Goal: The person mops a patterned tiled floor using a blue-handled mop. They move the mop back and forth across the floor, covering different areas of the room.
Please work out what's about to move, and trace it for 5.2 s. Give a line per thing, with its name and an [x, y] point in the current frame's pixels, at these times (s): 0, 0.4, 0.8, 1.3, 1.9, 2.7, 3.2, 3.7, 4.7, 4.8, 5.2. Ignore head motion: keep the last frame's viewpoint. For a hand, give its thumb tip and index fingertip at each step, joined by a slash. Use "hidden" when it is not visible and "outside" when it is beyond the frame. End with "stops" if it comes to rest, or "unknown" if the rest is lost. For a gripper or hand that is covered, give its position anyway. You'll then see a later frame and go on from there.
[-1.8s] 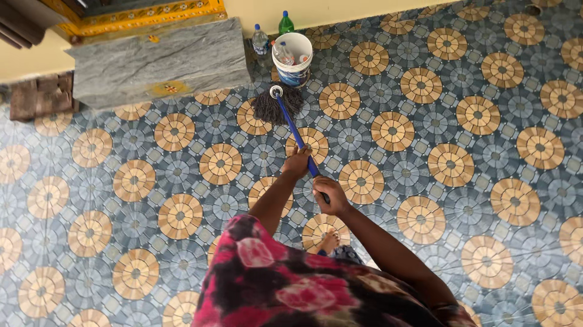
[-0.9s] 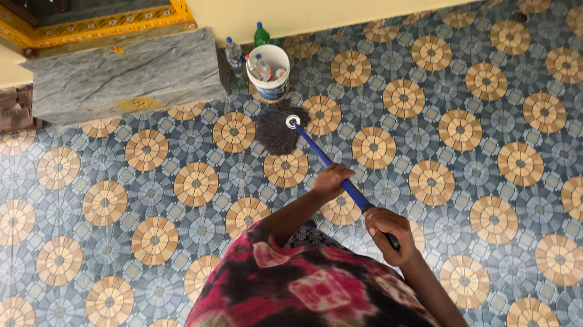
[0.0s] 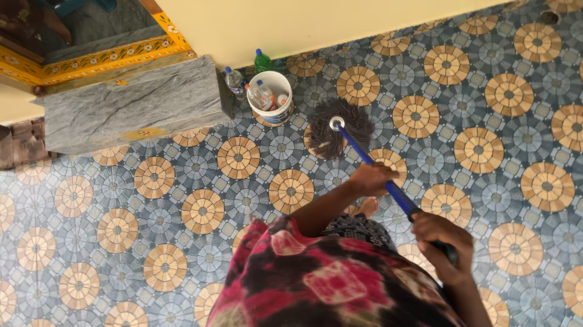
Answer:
blue-handled string mop: [362, 153] [347, 88] [368, 78] [450, 65] [466, 72] [403, 151] [400, 220] [460, 173] [552, 152] [545, 161] [502, 231]
left hand: [391, 190]/[397, 177] [364, 117]/[367, 111] [387, 101]/[390, 95] [471, 98]/[475, 96] [472, 108]/[474, 105] [420, 165]/[421, 160] [427, 211]/[417, 192] [470, 175]/[481, 160] [565, 153]/[561, 140] [556, 158]/[552, 146] [488, 202]/[485, 194]
right hand: [419, 243]/[423, 243] [397, 141]/[399, 138] [452, 118]/[452, 116] [525, 123]/[526, 118] [527, 122]/[522, 122] [515, 214]/[510, 210] [573, 251]/[557, 252] outside outside outside outside

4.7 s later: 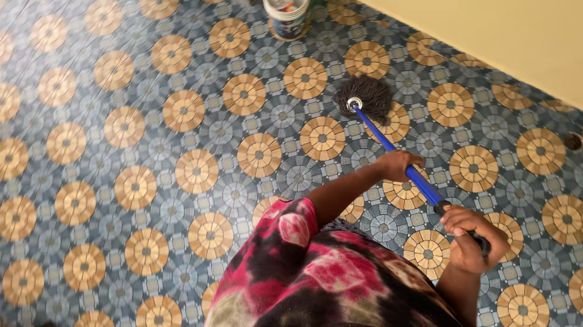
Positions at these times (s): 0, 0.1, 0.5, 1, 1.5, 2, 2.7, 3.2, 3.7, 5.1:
blue-handled string mop: [383, 141] [372, 143] [297, 166] [223, 245] [274, 209] [369, 111] [381, 144] [337, 211] [356, 206] [506, 44]
left hand: [414, 179]/[420, 167] [404, 177]/[410, 166] [332, 174]/[334, 164] [270, 221]/[263, 214] [315, 191]/[309, 180] [404, 130]/[405, 116] [417, 155]/[411, 153] [380, 202]/[371, 199] [392, 199]/[396, 193] [483, 103]/[487, 99]
right hand: [457, 228]/[454, 228] [444, 230]/[445, 228] [361, 244]/[358, 240] [318, 261]/[314, 262] [386, 197]/[386, 200] [486, 157]/[480, 158] [535, 189]/[520, 183] [508, 235]/[485, 231] [532, 251]/[523, 252] outside/[580, 116]

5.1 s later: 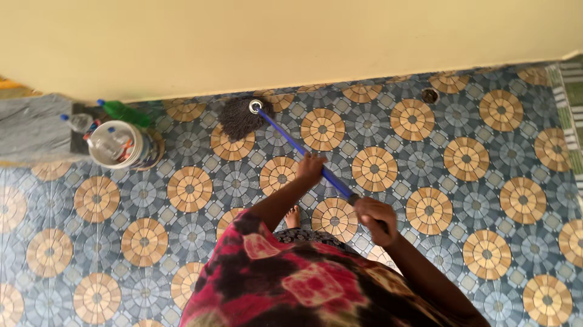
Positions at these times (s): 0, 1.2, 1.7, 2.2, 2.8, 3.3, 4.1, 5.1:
blue-handled string mop: [294, 144] [395, 128] [312, 139] [294, 134] [438, 121] [506, 151] [385, 197] [373, 210]
left hand: [325, 170]/[325, 163] [405, 171]/[401, 168] [353, 169]/[346, 166] [319, 154]/[315, 150] [441, 156]/[443, 150] [489, 192]/[495, 187] [412, 218]/[408, 211] [389, 218]/[389, 212]
right hand: [363, 216]/[366, 224] [420, 209]/[418, 209] [436, 215]/[430, 222] [398, 165]/[393, 164] [575, 195]/[563, 194] outside [516, 294]/[532, 302] [519, 277]/[508, 271]

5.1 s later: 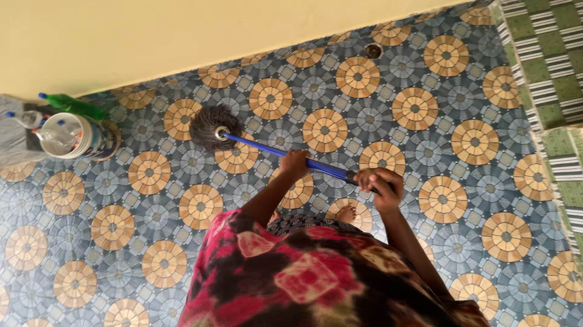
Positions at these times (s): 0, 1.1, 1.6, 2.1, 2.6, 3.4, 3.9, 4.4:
blue-handled string mop: [271, 150] [431, 142] [353, 151] [294, 150] [249, 155] [327, 168] [439, 141] [472, 62]
left hand: [309, 164]/[309, 158] [462, 177]/[457, 174] [402, 177]/[401, 172] [343, 164]/[342, 157] [297, 150]/[293, 147] [360, 183]/[362, 177] [459, 182]/[465, 174] [454, 112]/[460, 105]
right hand: [377, 181]/[373, 178] [550, 230]/[553, 226] [492, 232]/[512, 229] [438, 192]/[451, 184] [384, 126]/[374, 138] [477, 189]/[467, 190] outside/[579, 245] [522, 132]/[512, 140]

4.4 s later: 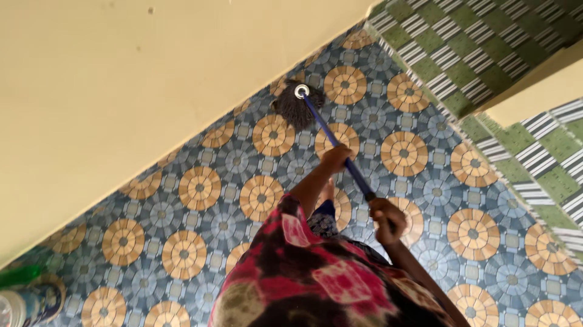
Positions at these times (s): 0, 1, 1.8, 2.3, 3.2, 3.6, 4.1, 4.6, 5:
blue-handled string mop: [328, 133] [368, 37] outside outside [370, 102] [402, 78] [460, 0] outside outside
left hand: [348, 165]/[350, 158] [381, 79]/[382, 70] [459, 33]/[456, 29] [456, 39]/[454, 36] [387, 113]/[381, 115] [416, 101]/[408, 99] [465, 44]/[462, 36] [461, 36]/[464, 27] [462, 45]/[466, 36]
right hand: [378, 211]/[375, 218] [461, 52]/[473, 57] outside outside [524, 78]/[525, 78] [572, 41]/[573, 49] outside outside [570, 5]/[582, 10]

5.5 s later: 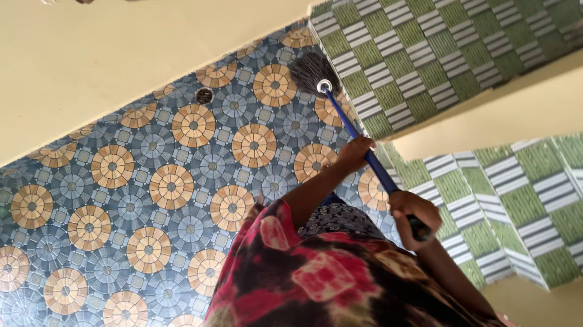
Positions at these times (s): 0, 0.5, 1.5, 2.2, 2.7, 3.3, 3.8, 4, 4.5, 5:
blue-handled string mop: [350, 126] [385, 215] [356, 108] [339, 20] [314, 46] [205, 149] [140, 218] [143, 226] [192, 209] [300, 174]
left hand: [373, 154]/[373, 148] [413, 246]/[420, 231] [383, 140]/[387, 123] [365, 55]/[365, 48] [359, 61]/[358, 57] [251, 133]/[246, 128] [192, 204]/[178, 193] [190, 212]/[180, 205] [233, 199]/[225, 189] [329, 170]/[323, 160]
right hand: [396, 208]/[401, 213] outside [421, 182]/[437, 182] [415, 39]/[410, 38] [468, 7]/outside [297, 89]/[291, 86] [195, 232]/[194, 231] [198, 255]/[197, 254] [261, 238]/[263, 241] [395, 227]/[393, 233]

